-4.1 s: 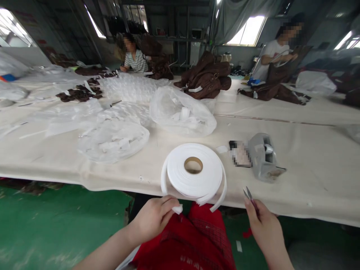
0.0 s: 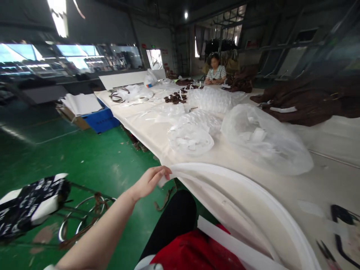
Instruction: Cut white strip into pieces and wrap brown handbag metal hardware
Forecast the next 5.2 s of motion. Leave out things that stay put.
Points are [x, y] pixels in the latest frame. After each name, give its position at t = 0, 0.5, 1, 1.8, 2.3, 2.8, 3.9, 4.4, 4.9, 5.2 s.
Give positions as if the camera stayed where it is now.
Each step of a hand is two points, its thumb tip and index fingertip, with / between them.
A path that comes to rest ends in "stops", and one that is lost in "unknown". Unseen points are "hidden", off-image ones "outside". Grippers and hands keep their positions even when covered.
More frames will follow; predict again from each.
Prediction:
bundle of long white strips: [245, 182] [203, 201] [156, 224] [191, 199] [158, 194] [117, 199] [147, 226] [183, 196] [189, 187] [179, 204]

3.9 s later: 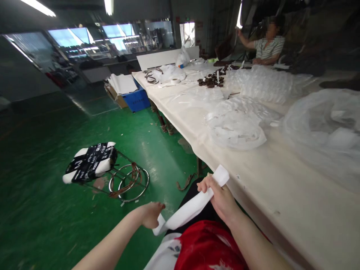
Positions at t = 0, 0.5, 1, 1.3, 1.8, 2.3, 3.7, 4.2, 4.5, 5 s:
small pink thread snips with red ribbon: outside outside outside outside outside hidden hidden [337, 193] [327, 196] [303, 216]
bundle of long white strips: [188, 210] [235, 195] [244, 188] [231, 203] [224, 201] [237, 177] [272, 199] [276, 201] [263, 194] [251, 200]
large clear plastic bag of white pieces: [326, 127] [326, 127] [326, 127] [326, 127] [326, 127] outside outside stops
left hand: [159, 224]/[168, 210] [227, 197]/[224, 207] unknown
right hand: [209, 174]/[207, 190] [250, 175]/[237, 181] [261, 165]/[249, 174] [265, 165]/[262, 176] [269, 168]/[262, 167] [301, 153]/[313, 144] outside [310, 182]/[321, 202] [311, 192]/[302, 196] [307, 205]/[280, 213]

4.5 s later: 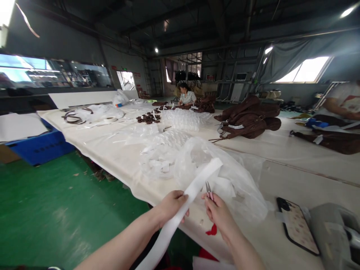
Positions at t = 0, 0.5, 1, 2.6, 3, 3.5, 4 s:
small pink thread snips with red ribbon: [210, 194] [202, 216] [205, 205] [203, 197] [218, 199] [210, 224] [206, 209]
bundle of long white strips: [179, 214] [168, 227] [173, 221] [174, 210] [173, 204] [176, 210] [171, 224]
left hand: [191, 195]/[188, 204] [189, 197]/[186, 206] [189, 199]/[186, 207] [187, 202]/[185, 201] [184, 193]/[181, 195] [190, 202]/[185, 203] [184, 208]/[181, 209]
right hand: [203, 195]/[204, 200] [200, 207]/[193, 224] [195, 205]/[197, 218] [193, 199]/[195, 212] [207, 200]/[211, 191] [209, 233]/[205, 228] [206, 211]/[202, 228]

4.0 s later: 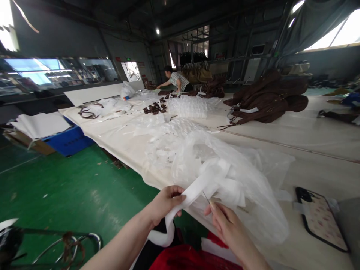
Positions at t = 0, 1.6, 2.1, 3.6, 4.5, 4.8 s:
small pink thread snips with red ribbon: [209, 202] [203, 204] [199, 207] [203, 188] [202, 184] [209, 184]
bundle of long white strips: [175, 211] [178, 206] [178, 210] [172, 194] [171, 200] [169, 202]
left hand: [189, 197]/[186, 198] [190, 193]/[189, 193] [192, 197]/[191, 203] [199, 180]/[196, 183] [201, 183]/[199, 186] [196, 177]/[193, 180]
right hand: [212, 202]/[207, 217] [204, 201]/[200, 214] [200, 203]/[197, 219] [205, 185]/[201, 198] [202, 180]/[202, 194] [209, 180]/[206, 193]

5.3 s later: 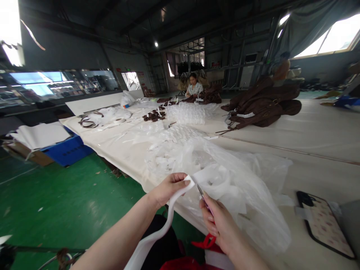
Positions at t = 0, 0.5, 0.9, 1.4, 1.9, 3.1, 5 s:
small pink thread snips with red ribbon: [203, 197] [198, 193] [190, 193] [172, 205] [181, 197] [206, 184] hidden
bundle of long white strips: [170, 211] [169, 212] [163, 211] [148, 223] [152, 221] [173, 213] [167, 208]
left hand: [191, 183]/[189, 186] [191, 187]/[190, 193] [186, 191]/[187, 196] [169, 203]/[167, 211] [177, 197]/[179, 202] [196, 184]/[196, 188] [164, 204]/[173, 213]
right hand: [205, 193]/[201, 207] [200, 190]/[197, 205] [192, 191]/[191, 206] [175, 202]/[173, 221] [185, 197]/[182, 213] [200, 185]/[200, 190] unknown

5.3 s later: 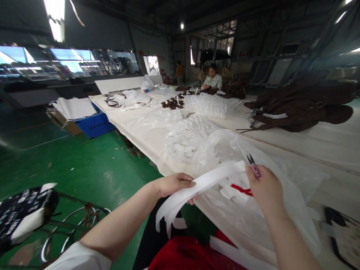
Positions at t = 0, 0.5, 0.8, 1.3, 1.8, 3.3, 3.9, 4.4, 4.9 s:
small pink thread snips with red ribbon: [254, 167] [239, 195] [224, 198] [215, 202] [210, 199] [207, 198] [206, 197] [214, 184] [214, 183]
bundle of long white strips: [194, 187] [203, 187] [194, 192] [196, 195] [194, 199] [188, 199] [189, 199] [195, 186] [195, 188]
left hand: [198, 186]/[199, 195] [206, 187]/[202, 196] [200, 191]/[196, 201] [208, 185]/[205, 195] [209, 188]/[206, 198] [203, 193]/[202, 199] [205, 192]/[203, 200] [215, 180]/[212, 186] [215, 184]/[213, 189]
right hand: [247, 167]/[250, 174] [244, 194]/[233, 204] [227, 198]/[219, 213] [218, 200]/[212, 216] [213, 196]/[207, 212] [211, 196]/[205, 211] [211, 196]/[205, 210] [219, 183]/[214, 196] [219, 183]/[215, 197]

